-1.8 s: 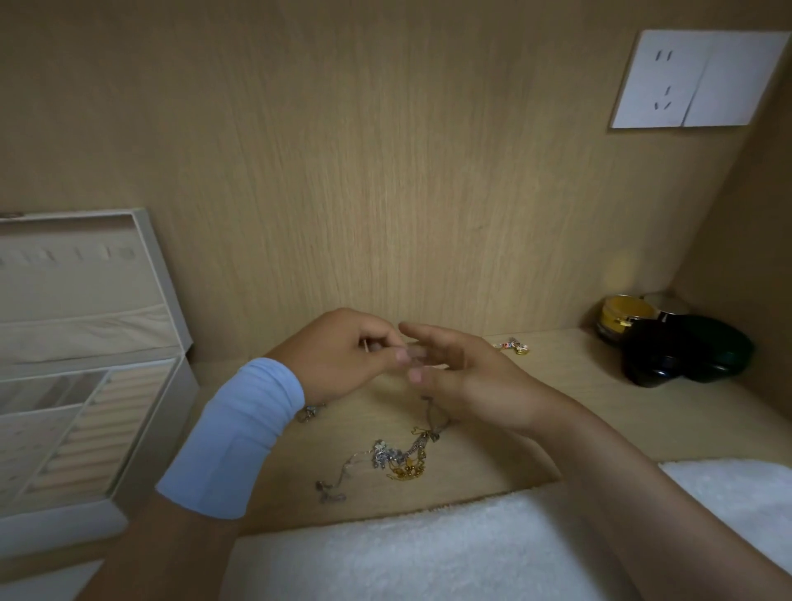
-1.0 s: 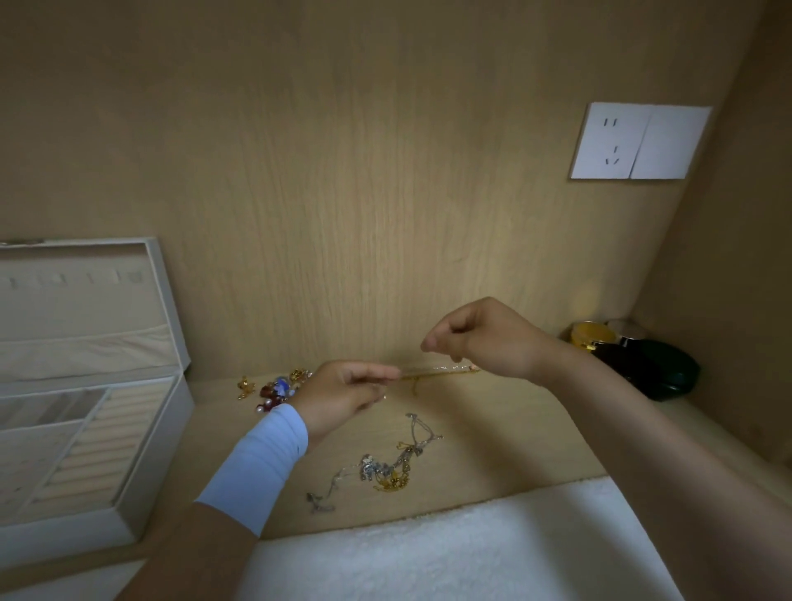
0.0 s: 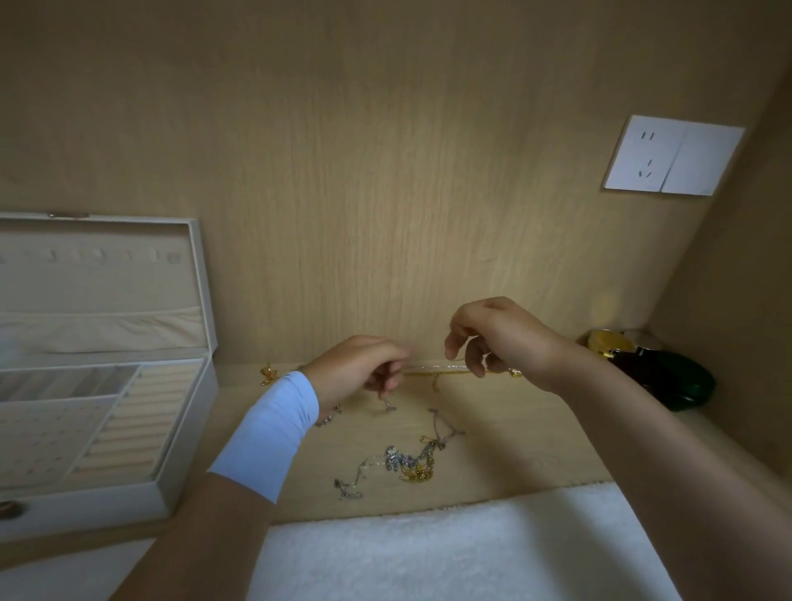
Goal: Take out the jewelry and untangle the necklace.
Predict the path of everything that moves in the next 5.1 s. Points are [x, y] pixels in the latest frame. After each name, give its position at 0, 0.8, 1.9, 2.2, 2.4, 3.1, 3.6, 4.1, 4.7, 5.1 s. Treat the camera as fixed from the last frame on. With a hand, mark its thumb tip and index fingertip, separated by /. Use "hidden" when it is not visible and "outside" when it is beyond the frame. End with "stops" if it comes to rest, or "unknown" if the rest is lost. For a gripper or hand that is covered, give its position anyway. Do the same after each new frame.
thin silver necklace: [415, 368] [463, 394] [458, 390] [467, 384] stops
silver necklace with small pendant: [358, 477] [358, 477] [358, 477] [358, 477] [358, 477] [350, 473] [374, 467] [384, 447] [355, 461] [357, 449]
fine pale gold necklace: [394, 459] [394, 459] [394, 459] [394, 459] [394, 459] [394, 459] [394, 460] [391, 449] [382, 443] [373, 446]
dark silver chain with charms: [434, 441] [434, 441] [434, 441] [434, 441] [434, 441] [434, 441] [420, 466] hidden hidden hidden
left hand: [407, 352]/[395, 371] [407, 383]/[411, 391] [423, 422]/[409, 384] [433, 411]/[419, 374] [424, 396]/[419, 354] [323, 486]/[335, 471] [349, 472]/[359, 455] [366, 437]/[382, 430] [363, 433]/[365, 430] [366, 459]/[360, 436]
right hand: [459, 326]/[463, 343] [522, 368]/[520, 378] [488, 413]/[507, 377] [490, 405]/[516, 368] [492, 404]/[518, 357] [425, 457]/[405, 431] [433, 466]/[419, 464] [418, 467]/[403, 468] [397, 457]/[402, 455] [411, 432]/[420, 434]

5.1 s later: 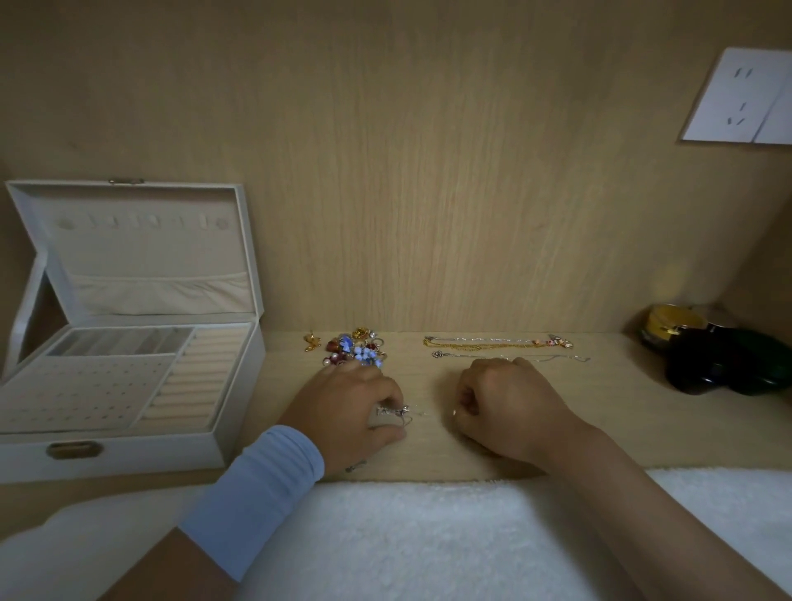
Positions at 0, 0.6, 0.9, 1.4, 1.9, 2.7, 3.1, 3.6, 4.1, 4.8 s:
silver necklace with small pendant: [398, 415] [394, 417] [393, 426] [390, 437] [395, 443] [452, 335] [480, 348] [520, 446] [515, 408] [526, 390]
fine pale gold necklace: [415, 414] [401, 414] [406, 420] [422, 439] [404, 430] [427, 439] stops
left hand: [409, 424]/[402, 403] [389, 441]/[390, 414] [388, 423]/[389, 420] [376, 469]/[388, 402] [375, 455]/[374, 383] [425, 348]/[431, 362] [442, 351]/[439, 362] [499, 414]/[493, 430] [500, 396]/[497, 412] [505, 391]/[506, 400]
right hand: [454, 402]/[463, 404] [419, 391]/[424, 395] [424, 387]/[432, 407] [421, 409]/[414, 409] [424, 394]/[424, 396] [496, 284]/[487, 287] [533, 323]/[515, 313] [525, 457]/[529, 482] [500, 412]/[497, 412] [531, 377]/[522, 389]

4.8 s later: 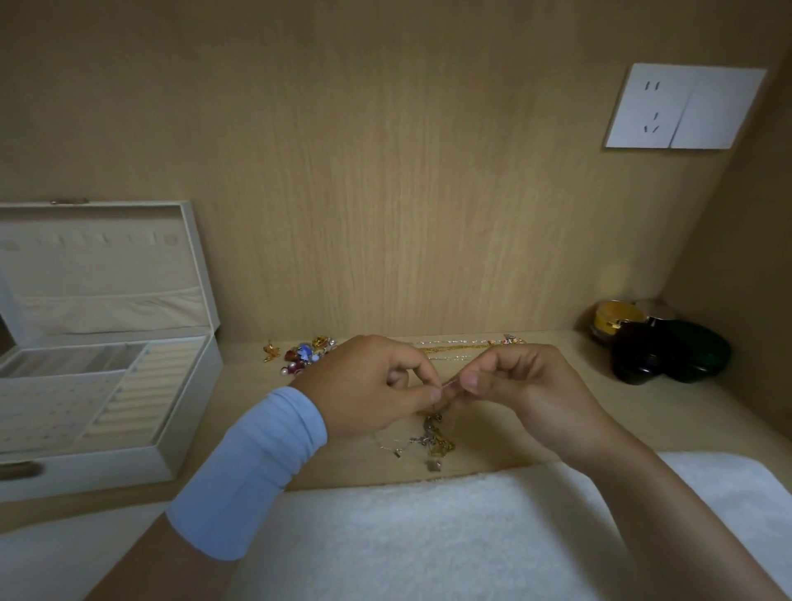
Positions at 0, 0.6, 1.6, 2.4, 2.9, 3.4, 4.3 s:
silver necklace with small pendant: [448, 387] [418, 388] [465, 365] [469, 370] stops
fine pale gold necklace: [391, 446] [391, 446] [391, 446] [391, 446] [391, 446] [391, 446] [400, 429]
left hand: [438, 389]/[439, 398] [385, 336]/[387, 350] [387, 350]/[382, 366] [426, 395]/[411, 362] [411, 376]/[411, 339] [363, 476]/[361, 415] [379, 417]/[382, 423]
right hand: [463, 374]/[457, 387] [463, 411]/[450, 395] [528, 357]/[522, 363] [501, 386]/[513, 363] [504, 383]/[521, 338] [417, 440]/[389, 409] [415, 416]/[417, 423]

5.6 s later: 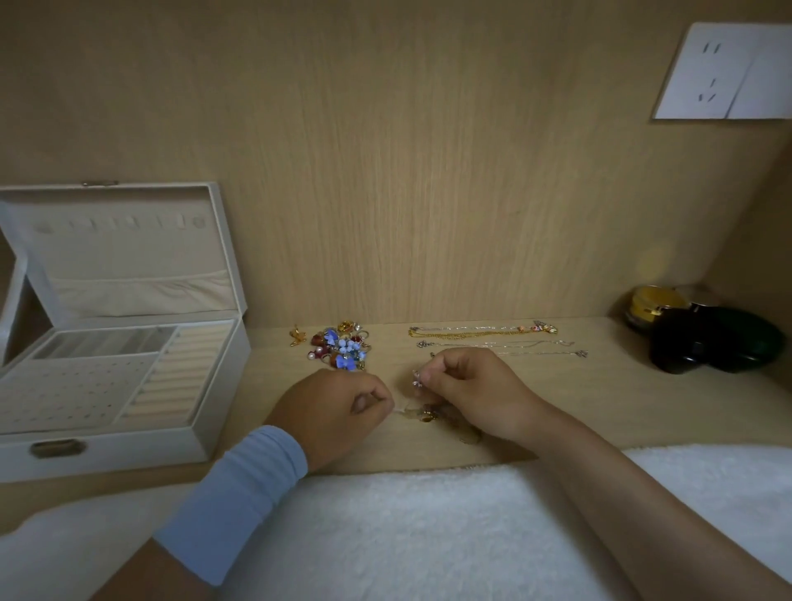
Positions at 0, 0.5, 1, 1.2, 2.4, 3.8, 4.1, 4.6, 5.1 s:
fine pale gold necklace: [406, 411] [372, 436] [390, 434] [393, 430] [397, 419] [386, 420] [386, 410] [373, 425] [360, 439]
yellow gold necklace: [436, 418] [406, 430] hidden hidden [410, 407] hidden [397, 385] [411, 396] [426, 407]
left hand: [390, 399]/[391, 407] [361, 410]/[369, 408] [388, 417]/[386, 421] [381, 420]/[382, 420] [394, 433]/[392, 412] [387, 430]/[391, 399] [389, 432]/[389, 389] [360, 422]/[362, 406] [366, 419]/[363, 426]
right hand: [419, 374]/[419, 388] [401, 423]/[393, 415] [400, 426]/[397, 423] [406, 418]/[406, 421] [418, 384]/[417, 392] [398, 403]/[402, 408] [402, 379]/[402, 389] [406, 399]/[399, 391] [366, 447]/[370, 440]

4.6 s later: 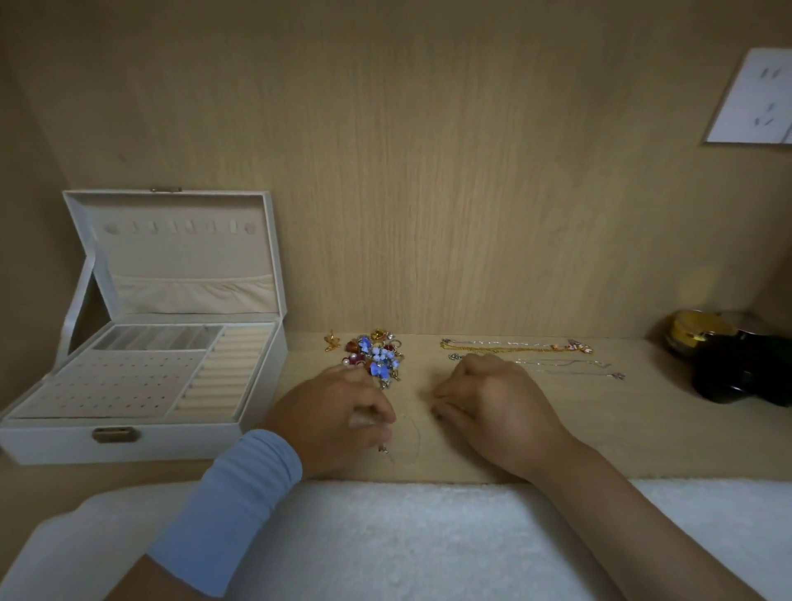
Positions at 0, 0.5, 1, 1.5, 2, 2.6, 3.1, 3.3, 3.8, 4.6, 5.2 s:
fine pale gold necklace: [410, 434] [396, 447] [407, 380] [463, 349] [552, 324] [571, 347] [545, 367] [534, 381] stops
yellow gold necklace: [443, 406] [455, 416] [467, 426] stops
left hand: [397, 430]/[398, 415] [401, 427]/[397, 434] [416, 330]/[421, 342] [483, 280]/[489, 290] [491, 261]/[503, 287] [518, 302]/[523, 317] [477, 346]/[478, 365] [465, 363]/[459, 378] [500, 403]/[493, 368] [450, 452]/[454, 396] [461, 469]/[440, 408]
right hand: [440, 411]/[433, 402] [402, 455]/[405, 449] [433, 341]/[418, 362] [469, 327]/[456, 332] [580, 352]/[590, 383] [606, 384]/[600, 398] [603, 372]/[599, 389] [601, 381]/[582, 378] [584, 408]/[578, 378] [507, 459]/[485, 413] [492, 445]/[461, 429]

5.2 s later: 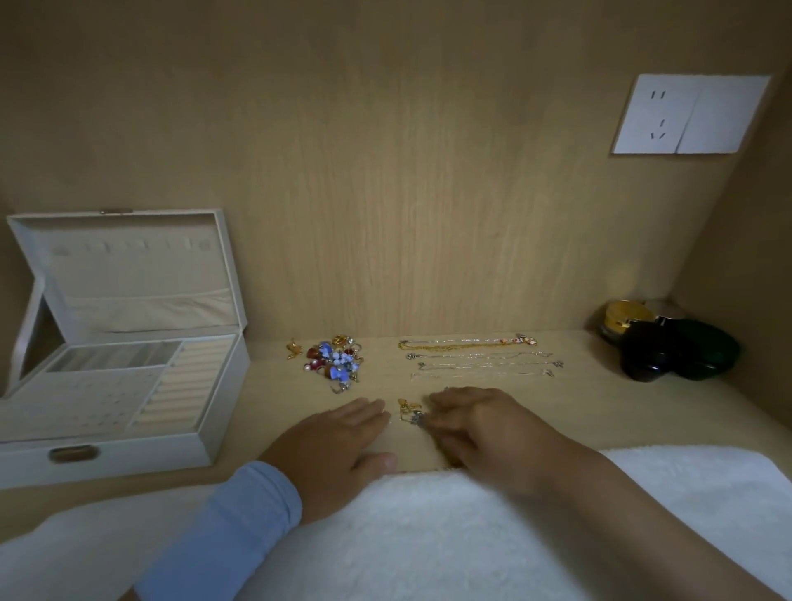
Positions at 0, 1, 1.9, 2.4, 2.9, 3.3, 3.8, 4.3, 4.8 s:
yellow gold necklace: [407, 408] [407, 408] [424, 405] [428, 395] [432, 342] [446, 338] [439, 352] [434, 348] [472, 341]
left hand: [406, 457]/[393, 404] [400, 400]/[412, 391] [415, 394]/[417, 397] [416, 351]/[419, 353] [412, 325]/[415, 328] [416, 338]/[421, 341] [422, 356]/[432, 356] [417, 338]/[424, 353] [419, 331]/[426, 333]
right hand: [438, 433]/[413, 422] [454, 424]/[453, 426] [443, 396]/[436, 395] [429, 369]/[429, 387] [469, 364]/[471, 368] [491, 333]/[476, 343] [453, 329]/[444, 344] [443, 342]/[450, 353] [534, 335]/[527, 333]

